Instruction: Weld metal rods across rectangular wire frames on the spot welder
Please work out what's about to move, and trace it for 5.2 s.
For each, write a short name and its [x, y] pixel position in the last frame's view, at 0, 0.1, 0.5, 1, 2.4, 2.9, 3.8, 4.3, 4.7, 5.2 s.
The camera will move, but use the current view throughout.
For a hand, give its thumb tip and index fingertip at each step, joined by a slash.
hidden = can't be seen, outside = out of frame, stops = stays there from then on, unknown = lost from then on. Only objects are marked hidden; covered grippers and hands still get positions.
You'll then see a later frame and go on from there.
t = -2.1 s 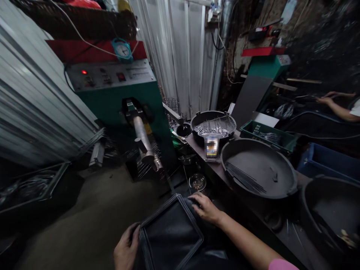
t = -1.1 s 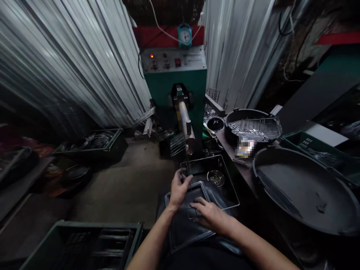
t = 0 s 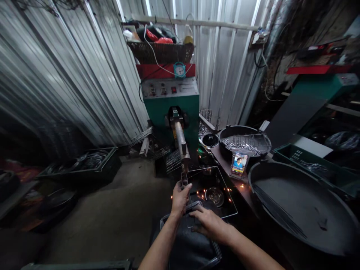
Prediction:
rectangular wire frame: [208, 194] [209, 194] [207, 204] [210, 197] [184, 212] [179, 214] [192, 209] [193, 203] [193, 204] [192, 196]
bunch of thin metal rods: hidden hidden hidden [268, 203] [226, 202] [227, 193] [199, 242] [200, 234] [200, 231] [199, 222]
left hand: [192, 183]/[187, 183] [191, 183]/[187, 184] [191, 190]/[190, 193] [191, 187]/[190, 190] [169, 198]/[168, 199] [165, 200]/[165, 200] [175, 196]/[176, 198] [175, 194]/[176, 196] [175, 193]/[176, 195] [175, 189]/[175, 192]

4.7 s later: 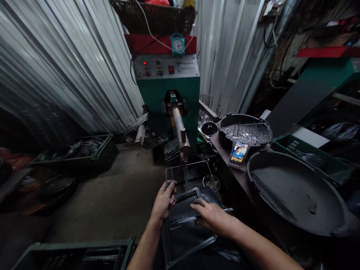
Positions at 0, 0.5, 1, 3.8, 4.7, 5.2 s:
rectangular wire frame: [192, 192] [191, 185] [192, 185] [190, 178] [168, 204] [179, 202]
bunch of thin metal rods: [199, 218] [198, 209] [198, 208] hidden [213, 189] [203, 227]
left hand: [174, 182]/[175, 184] [174, 178]/[174, 180] [174, 177]/[174, 179] [173, 166]/[173, 166] [154, 194]/[152, 192] [163, 191]/[162, 190]
right hand: [199, 224]/[189, 205] [197, 215]/[190, 202] [198, 215]/[189, 200] unknown

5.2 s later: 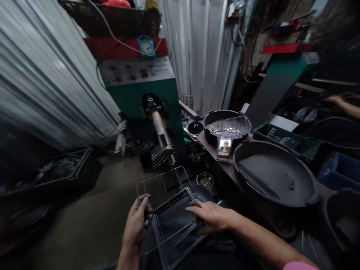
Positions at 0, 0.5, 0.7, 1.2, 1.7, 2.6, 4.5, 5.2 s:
rectangular wire frame: [168, 206] [167, 202] [167, 200] [166, 199] [165, 198] [161, 172] [157, 154] hidden
bunch of thin metal rods: [194, 224] [188, 218] [186, 214] [186, 210] [187, 209] [176, 161] [214, 190] [212, 181]
left hand: [149, 198]/[149, 197] [146, 197]/[147, 196] [144, 195]/[146, 195] [144, 193]/[146, 193] [145, 193]/[146, 192] [143, 166]/[143, 166] [147, 177]/[147, 177] [163, 213]/[160, 204]
right hand: [201, 232]/[185, 209] [193, 221]/[182, 209] [191, 218]/[182, 207] [191, 213]/[182, 205] [192, 212]/[182, 203] [173, 162]/[177, 164] [210, 183]/[210, 183] [211, 182]/[210, 180]

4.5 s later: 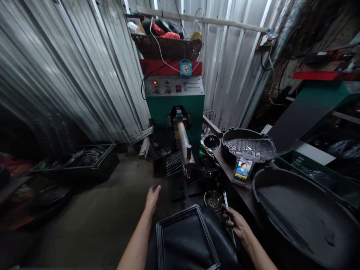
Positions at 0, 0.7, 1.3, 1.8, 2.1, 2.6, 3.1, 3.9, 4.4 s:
rectangular wire frame: hidden [189, 253] [191, 259] [190, 255] [203, 221] [209, 218] [210, 213] [212, 201] [212, 202]
bunch of thin metal rods: [229, 218] [230, 207] [222, 213] [210, 263] outside [198, 261] [197, 252] [199, 235] [201, 235]
left hand: [162, 184]/[161, 184] [170, 228]/[169, 218] [163, 231]/[165, 228] [167, 217]/[167, 221] [175, 195]/[173, 202] [190, 209]/[186, 200] [191, 204]/[186, 198] [194, 190]/[189, 188] [193, 196]/[192, 197]
right hand: [225, 207]/[225, 207] [229, 208]/[227, 205] [226, 231]/[222, 221] outside/[197, 253] outside/[182, 255] [195, 268]/[186, 245] [197, 258]/[189, 237] [197, 240]/[191, 226] [199, 239]/[191, 224]

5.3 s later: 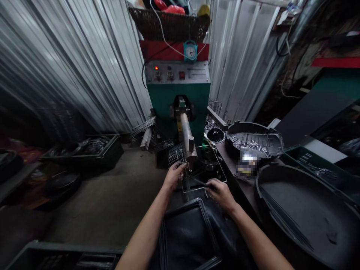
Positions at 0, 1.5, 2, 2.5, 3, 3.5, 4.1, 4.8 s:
rectangular wire frame: [201, 167] [193, 156] [189, 199] [187, 215] [192, 212] [193, 208] [195, 198] [188, 163]
bunch of thin metal rods: [206, 185] [231, 201] [234, 203] [223, 195] [194, 251] [196, 242] [197, 228] [204, 176]
left hand: [186, 164]/[184, 166] [185, 153]/[182, 155] [175, 192]/[175, 190] [171, 207]/[173, 206] [173, 204]/[176, 204] [174, 200]/[177, 199] [177, 192]/[179, 191] [174, 158]/[174, 159]
right hand: [206, 188]/[205, 187] [229, 195]/[228, 193] [232, 203]/[229, 198] [218, 217]/[215, 204] [197, 255]/[187, 227] [200, 247]/[189, 223] [200, 235]/[190, 215] [204, 178]/[204, 178]

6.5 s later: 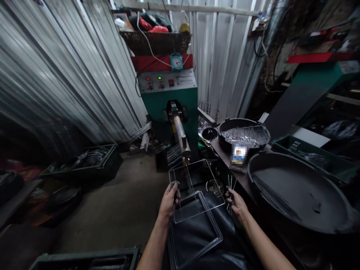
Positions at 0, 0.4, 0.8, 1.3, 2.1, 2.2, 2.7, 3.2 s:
rectangular wire frame: [195, 189] [191, 192] [176, 198] [178, 198] stops
bunch of thin metal rods: [231, 194] [227, 189] [219, 196] [207, 223] [196, 216] [196, 216] [197, 211] [196, 212]
left hand: [177, 185]/[178, 185] [176, 187]/[177, 187] [162, 194]/[163, 194] unknown
right hand: [228, 188]/[229, 189] [227, 185]/[226, 183] [217, 198]/[214, 195] [206, 232]/[194, 211] [203, 220]/[193, 207] [203, 219]/[194, 207] [203, 213]/[195, 203] [203, 218]/[194, 198]

